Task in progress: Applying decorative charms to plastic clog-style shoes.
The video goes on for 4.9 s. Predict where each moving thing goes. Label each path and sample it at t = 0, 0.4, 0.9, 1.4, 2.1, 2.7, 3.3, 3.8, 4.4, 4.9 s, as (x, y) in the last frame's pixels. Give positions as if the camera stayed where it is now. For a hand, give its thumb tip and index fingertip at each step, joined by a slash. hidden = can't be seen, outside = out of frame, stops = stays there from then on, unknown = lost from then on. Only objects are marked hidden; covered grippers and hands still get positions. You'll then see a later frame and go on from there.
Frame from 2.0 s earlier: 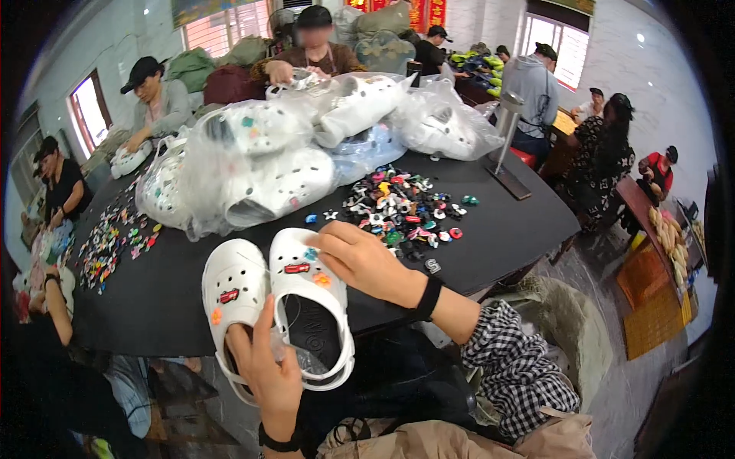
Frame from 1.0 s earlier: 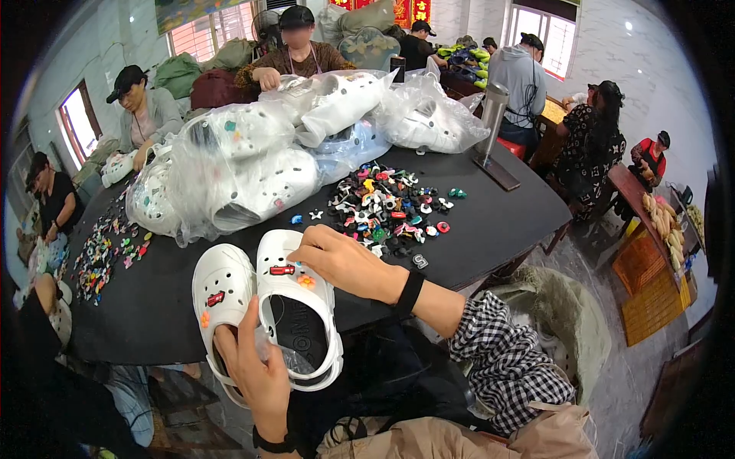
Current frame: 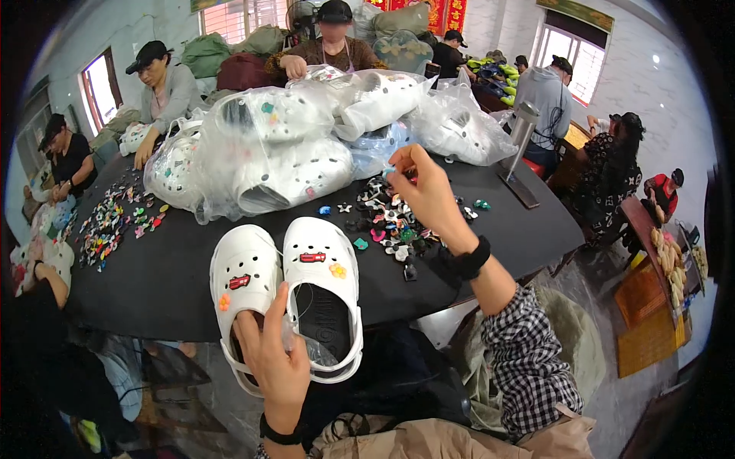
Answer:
white clog with charms (left shoe): (245, 289) (248, 288) (245, 288) (244, 286) (249, 277) (251, 269) (236, 246) stops
white clog with charms (right shoe): (322, 295) (323, 295) (322, 295) (320, 296) (320, 295) (315, 297) (295, 263) stops
left hand: (285, 341)/(279, 291) (287, 341)/(280, 292) (288, 343)/(276, 297) (291, 339)/(278, 305) (292, 342)/(275, 302) (277, 339)/(264, 297) (229, 302)/(214, 254) (415, 296)/(423, 272) (402, 233)/(402, 212) (392, 245)/(378, 214)
right hand: (392, 176)/(396, 167) (441, 181)/(437, 171) (430, 285)/(404, 274) (434, 232)/(426, 229) (376, 252)/(359, 240) (453, 193)/(443, 181) (417, 209)/(410, 197) (432, 197)/(431, 194) (436, 198)/(433, 194) (418, 214)/(409, 203)

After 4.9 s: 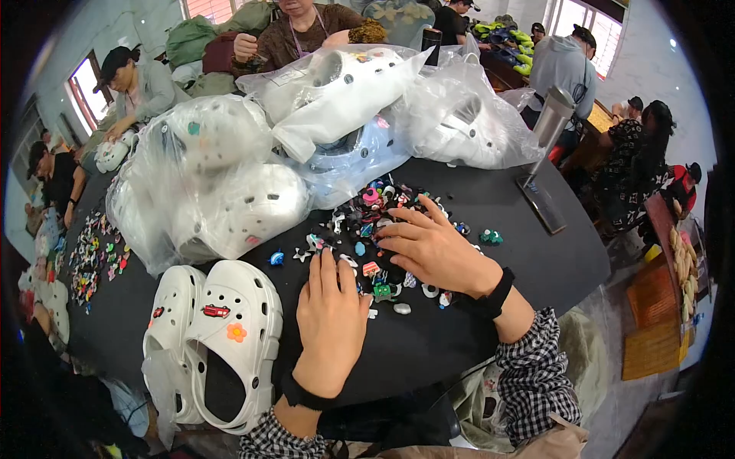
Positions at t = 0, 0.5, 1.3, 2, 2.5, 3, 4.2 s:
left hand: (361, 297)/(341, 261) (340, 297)/(340, 282) (353, 291)/(351, 283) (355, 292)/(349, 281) (348, 296)/(348, 281) stops
right hand: (396, 257)/(384, 242) (413, 240)/(413, 230) (398, 249)/(395, 240) (383, 233)/(361, 224) (412, 216)/(395, 212) (391, 215)/(380, 214) (392, 191)/(387, 186)

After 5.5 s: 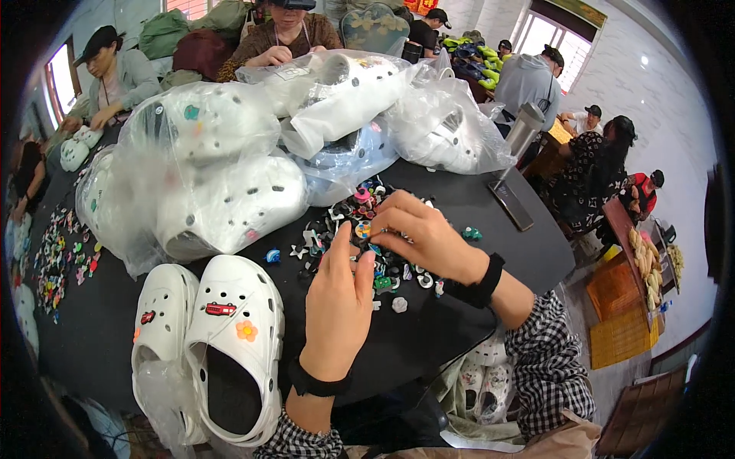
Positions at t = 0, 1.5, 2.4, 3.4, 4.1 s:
left hand: (369, 260)/(351, 237) (331, 253)/(328, 233) (319, 252)/(310, 228) (322, 252)/(315, 228) (334, 252)/(324, 227)
right hand: (378, 240)/(380, 229) (429, 197)/(422, 194) (409, 228)/(403, 220) (398, 240)/(390, 233) (406, 209)/(410, 204)

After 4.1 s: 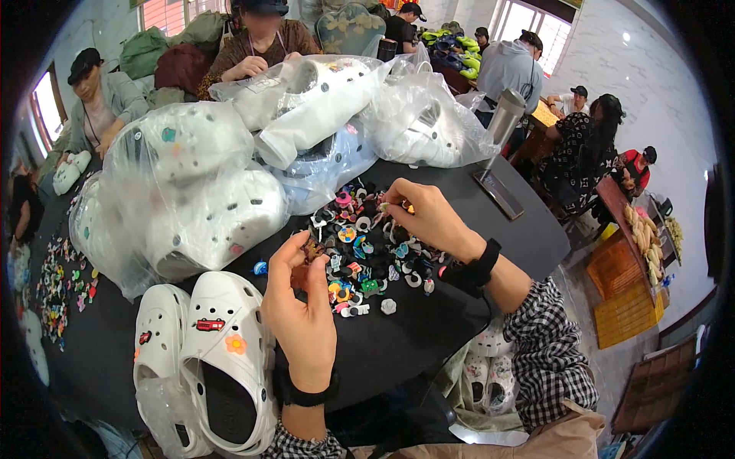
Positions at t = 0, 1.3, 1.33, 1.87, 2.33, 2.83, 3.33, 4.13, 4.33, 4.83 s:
white clog with charms (left shoe): (160, 353) (160, 353) (160, 353) (160, 353) (160, 353) (160, 353) (160, 353) (160, 353) (160, 353) (154, 336)
brown figure charm: (312, 248) (289, 258) (288, 257) (296, 258) (295, 258) (293, 254) (335, 263) hidden hidden hidden
small brown and white charm: hidden hidden hidden hidden hidden (393, 214) (406, 203) (220, 265) (228, 266) (230, 269)
left hand: (316, 260)/(304, 236) (294, 265)/(280, 242) (295, 264)/(281, 241) (301, 264)/(287, 245) (302, 264)/(287, 244) (301, 263)/(288, 242) (350, 264)/(335, 251) (90, 326)/(96, 310) (171, 315)/(168, 294) (204, 338)/(204, 313)
right hand: (389, 209)/(394, 204) (385, 213)/(384, 212) (383, 215)/(383, 214) (385, 236)/(384, 232) (386, 251)/(382, 245) (387, 229)/(379, 215) (406, 217)/(406, 196) (228, 273)/(226, 247) (229, 272)/(226, 254) (234, 278)/(228, 257)

